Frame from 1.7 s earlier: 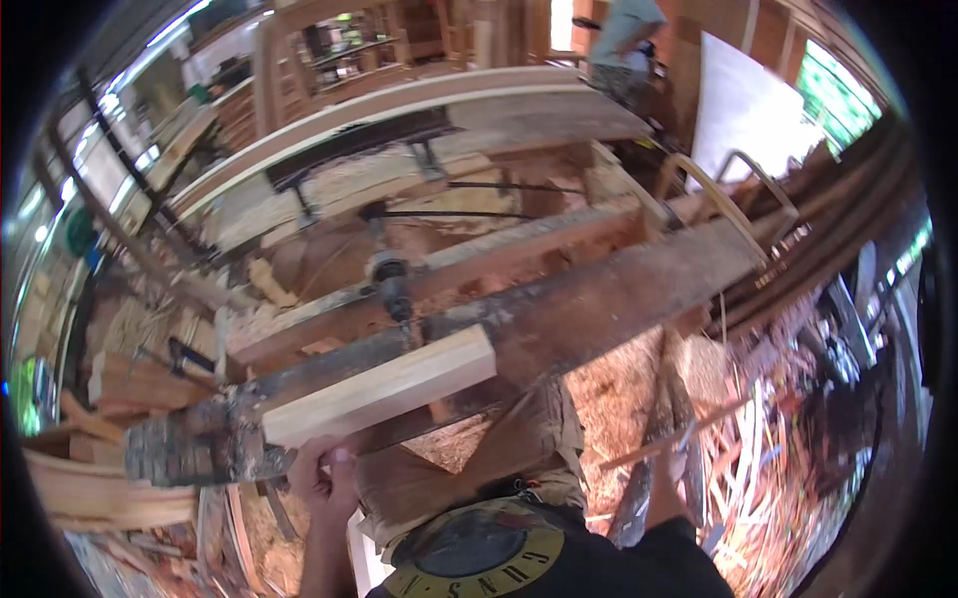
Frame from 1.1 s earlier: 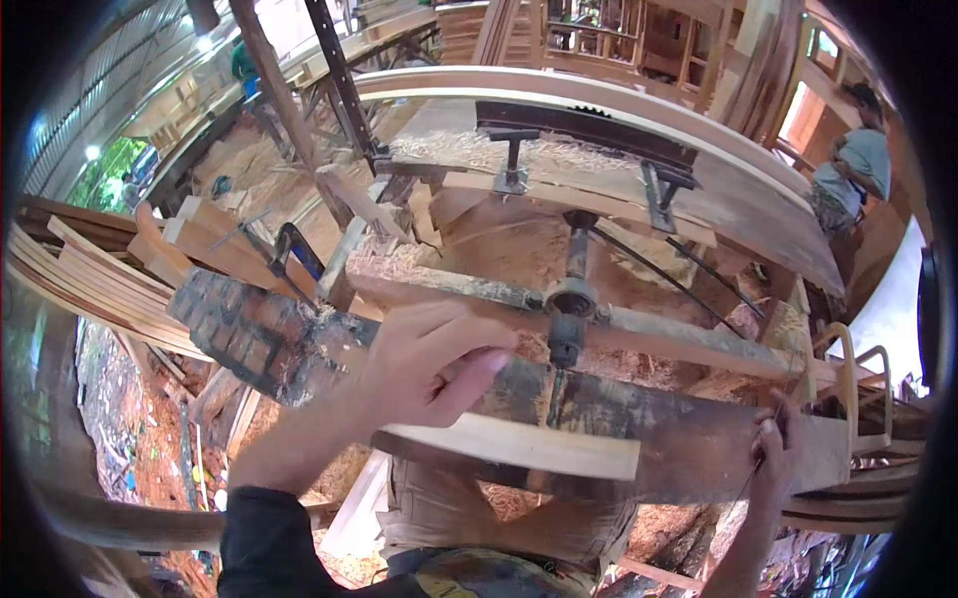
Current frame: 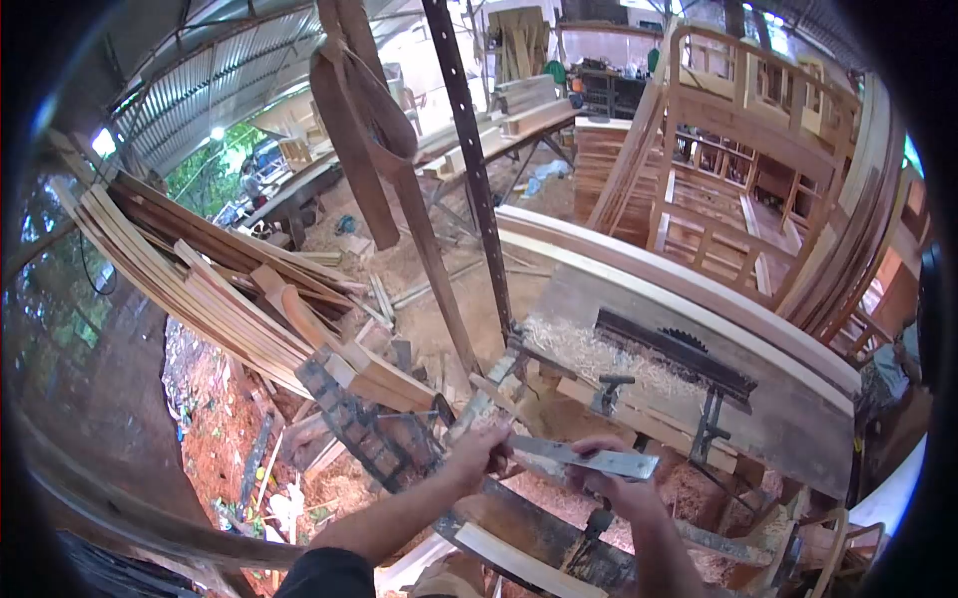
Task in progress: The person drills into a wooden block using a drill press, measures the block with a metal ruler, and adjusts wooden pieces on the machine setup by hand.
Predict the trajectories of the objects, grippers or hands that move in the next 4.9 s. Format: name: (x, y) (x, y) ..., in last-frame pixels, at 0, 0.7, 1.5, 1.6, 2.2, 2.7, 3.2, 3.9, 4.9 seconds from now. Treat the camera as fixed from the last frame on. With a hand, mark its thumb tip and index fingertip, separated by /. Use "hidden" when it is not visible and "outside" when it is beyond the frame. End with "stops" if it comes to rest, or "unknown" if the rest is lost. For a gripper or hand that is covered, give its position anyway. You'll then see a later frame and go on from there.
metal ruler: (581, 456) (567, 289) (433, 122) (425, 120) (421, 159) hidden hidden hidden hidden
thin metal nail: hidden hidden hidden hidden hidden hidden hidden (440, 396) (465, 403)
left hand: (506, 425)/(513, 442) (410, 152)/(403, 163) (407, 148)/(415, 162) (407, 149)/(414, 161) (416, 153)/(409, 147) (405, 217)/(390, 212) (340, 440)/(343, 440) (437, 403)/(439, 401) (463, 404)/(458, 404)
right hand: (583, 474)/(575, 451) (563, 293)/(550, 275) (451, 143)/(438, 123) (441, 140)/(429, 121) (435, 170)/(425, 152) (506, 316)/(501, 302) (534, 453)/(524, 448) (507, 502)/(500, 499) (486, 521)/(485, 521)

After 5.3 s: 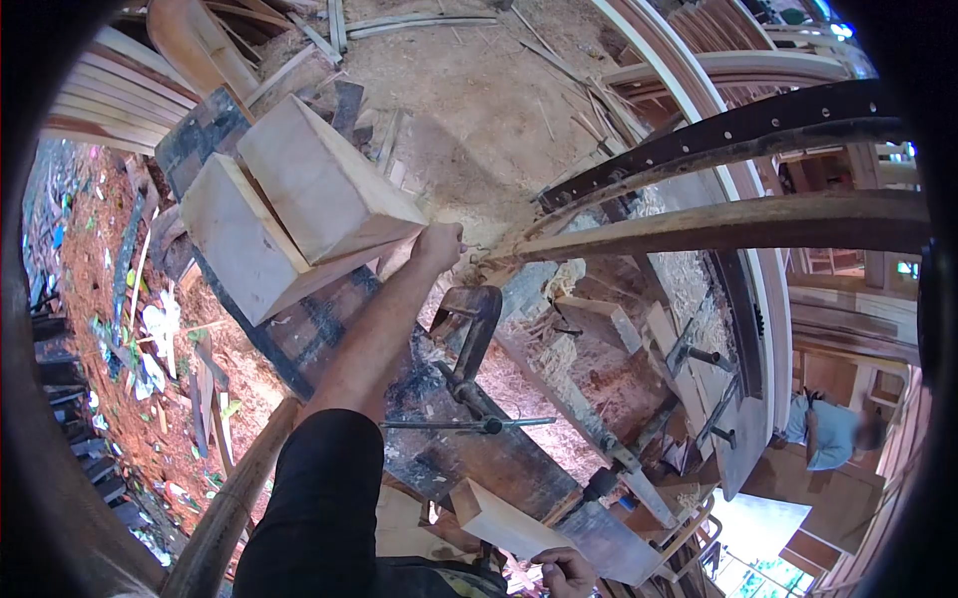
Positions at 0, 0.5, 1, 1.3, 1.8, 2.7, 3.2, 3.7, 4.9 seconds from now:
pale wooden block: (512, 525) (512, 525) (512, 525) (512, 525) (512, 525) (529, 530) (522, 524) (517, 525) (542, 551)
thin metal nail: (470, 247) (473, 247) (474, 248) (449, 238) hidden hidden hidden hidden hidden
left hand: (465, 249)/(455, 244) (468, 252)/(455, 246) (465, 253)/(455, 245) (430, 248)/(433, 235) (412, 302)/(415, 284) (521, 564)/(532, 529) (513, 554)/(532, 524) (524, 556)/(538, 530) (376, 552)/(363, 557)
right hand: (547, 564)/(540, 559) (541, 565)/(535, 561) (540, 562)/(533, 559) (537, 568)/(532, 565) (582, 591)/(580, 585) (583, 560)/(576, 555) (574, 563)/(567, 555) (579, 565)/(577, 553) (588, 565)/(589, 554)

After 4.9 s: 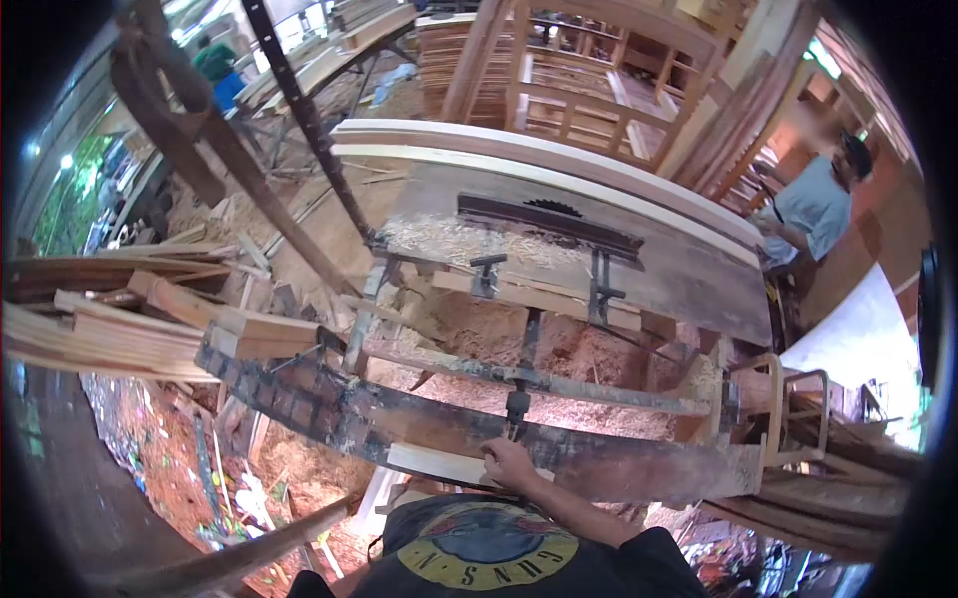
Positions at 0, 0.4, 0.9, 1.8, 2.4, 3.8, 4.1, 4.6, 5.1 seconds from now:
pale wooden block: (467, 468) (479, 470) (483, 469) (427, 469) (415, 461) (435, 458) (400, 441) stops
left hand: (375, 524)/(377, 538) (383, 491)/(384, 505) (380, 487)/(380, 499) (325, 542)/(320, 545) (282, 529)/(277, 529) (258, 570)/(236, 548) stops
right hand: (488, 456)/(484, 447) (525, 463)/(520, 457) (543, 457)/(537, 451) (449, 478)/(448, 450) (448, 479)/(450, 455) (444, 482)/(449, 452) (412, 400)/(418, 390) (380, 323)/(393, 330) (381, 328)/(390, 335)

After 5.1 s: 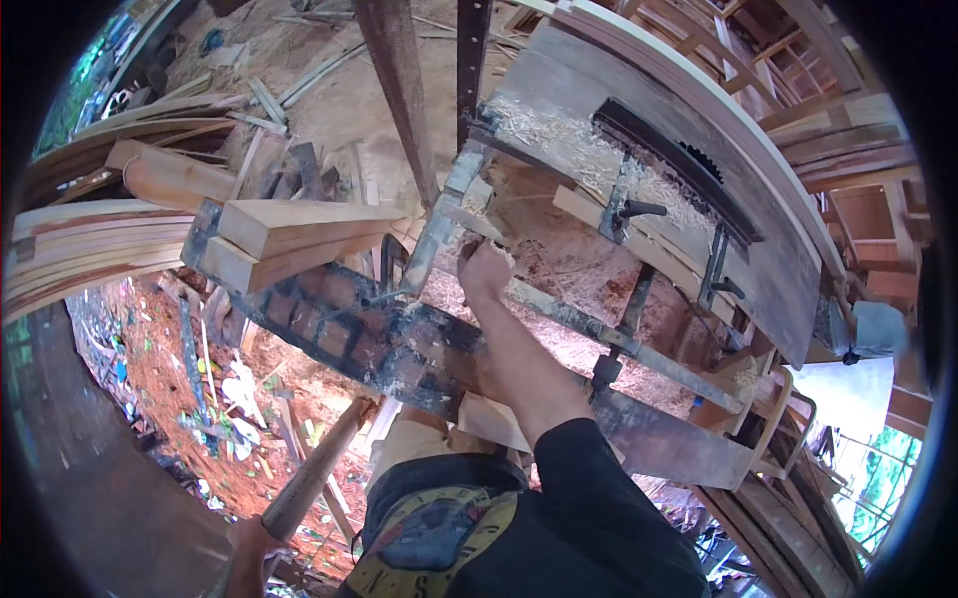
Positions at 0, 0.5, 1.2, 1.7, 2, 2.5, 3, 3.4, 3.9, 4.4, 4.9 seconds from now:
thin metal nail: hidden hidden hidden (386, 366) (375, 421) hidden hidden hidden hidden hidden hidden
left hand: (291, 552)/(258, 526) (290, 550)/(259, 524) (410, 381)/(419, 360) (377, 369)/(389, 367) (372, 395)/(378, 395) (373, 423)/(376, 418) (374, 421)/(378, 417) (377, 428)/(379, 423) (383, 432)/(384, 428) (380, 425)/(382, 422) (389, 422)/(390, 415)
right hand: (470, 245)/(478, 254) (492, 246)/(495, 255) (451, 343)/(437, 361) (408, 393)/(400, 417) (456, 315)/(462, 318) (481, 242)/(485, 249) (476, 246)/(478, 251) (480, 238)/(483, 241) (478, 237)/(481, 241) (478, 245)/(480, 250) (456, 260)/(463, 261)

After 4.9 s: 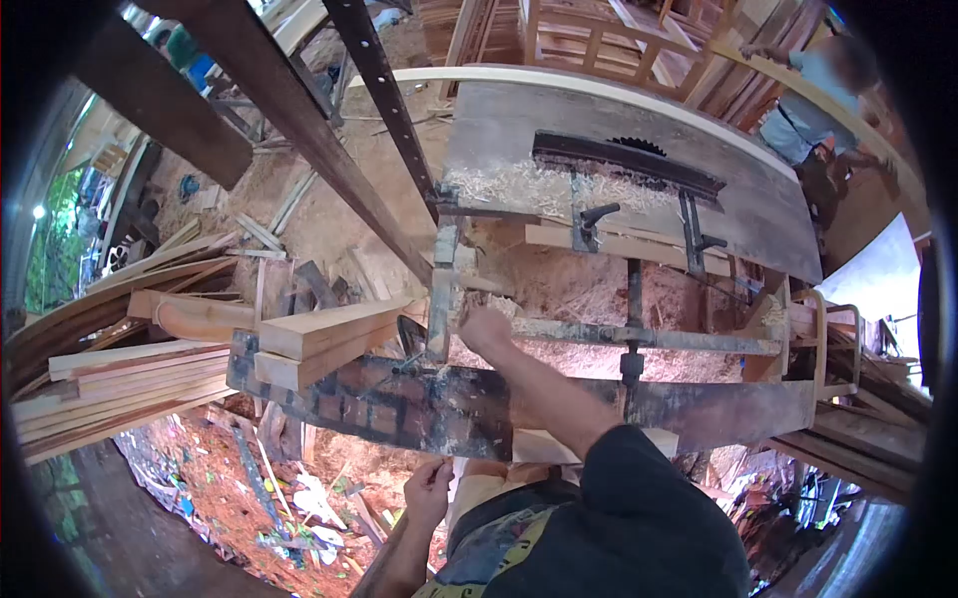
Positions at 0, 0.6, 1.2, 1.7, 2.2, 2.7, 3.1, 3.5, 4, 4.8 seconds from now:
metal ruler: hidden hidden hidden hidden hidden (343, 40) (447, 46) (692, 423) (695, 409) (689, 405)
thin metal nail: (463, 309) (497, 372) hidden hidden hidden hidden hidden hidden hidden hidden
left hand: (446, 467)/(446, 462) (477, 405)/(482, 395) (431, 421)/(444, 429) (410, 464)/(418, 475) (410, 473)/(420, 486) (422, 474)/(432, 478) (431, 487)/(440, 495) (463, 465)/(462, 476) (494, 426)/(481, 423) (490, 411)/(474, 402)
right hand: (462, 319)/(470, 318) (519, 376)/(509, 391) (492, 360)/(485, 368) outside outside outside (430, 77)/(416, 62) (679, 428)/(683, 418) (684, 424)/(701, 417) (669, 425)/(694, 417)

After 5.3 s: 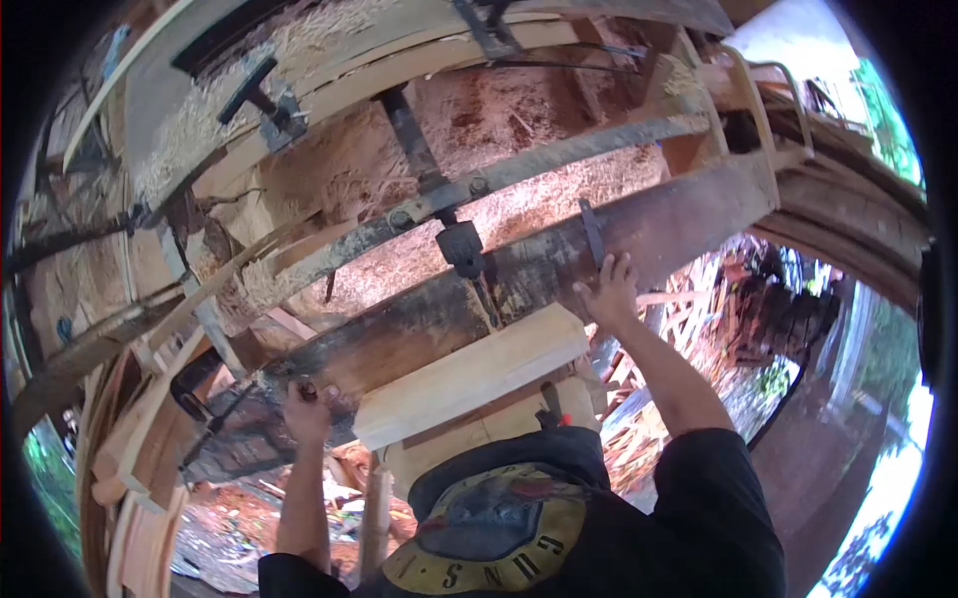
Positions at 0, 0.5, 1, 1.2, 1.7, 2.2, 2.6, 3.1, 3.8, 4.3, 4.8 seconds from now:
pale wooden block: (473, 375) (473, 375) (473, 375) (473, 375) (473, 375) (473, 375) (473, 356) (367, 365) (311, 374) stops
metal ruler: (596, 244) (596, 242) (595, 240) (596, 240) (599, 248) (600, 252) (599, 252) (603, 250) (529, 314) (530, 311) (547, 312)
left hand: (333, 390)/(309, 391) (331, 390)/(311, 396) (333, 387)/(311, 394) (331, 388)/(312, 394) (330, 390)/(313, 392) (307, 394)/(306, 398) (502, 409)/(482, 386) (411, 445)/(378, 442) (377, 409)/(359, 405) (462, 372)/(462, 361) (465, 367)/(464, 360)
right hand: (577, 288)/(612, 256) (590, 285)/(610, 255) (593, 285)/(610, 256) (593, 287)/(611, 257) (595, 288)/(614, 260) (595, 288)/(615, 261) (595, 287)/(613, 260) (599, 285)/(615, 263) (544, 354)/(548, 322) (542, 352)/(546, 320) (553, 346)/(557, 325)

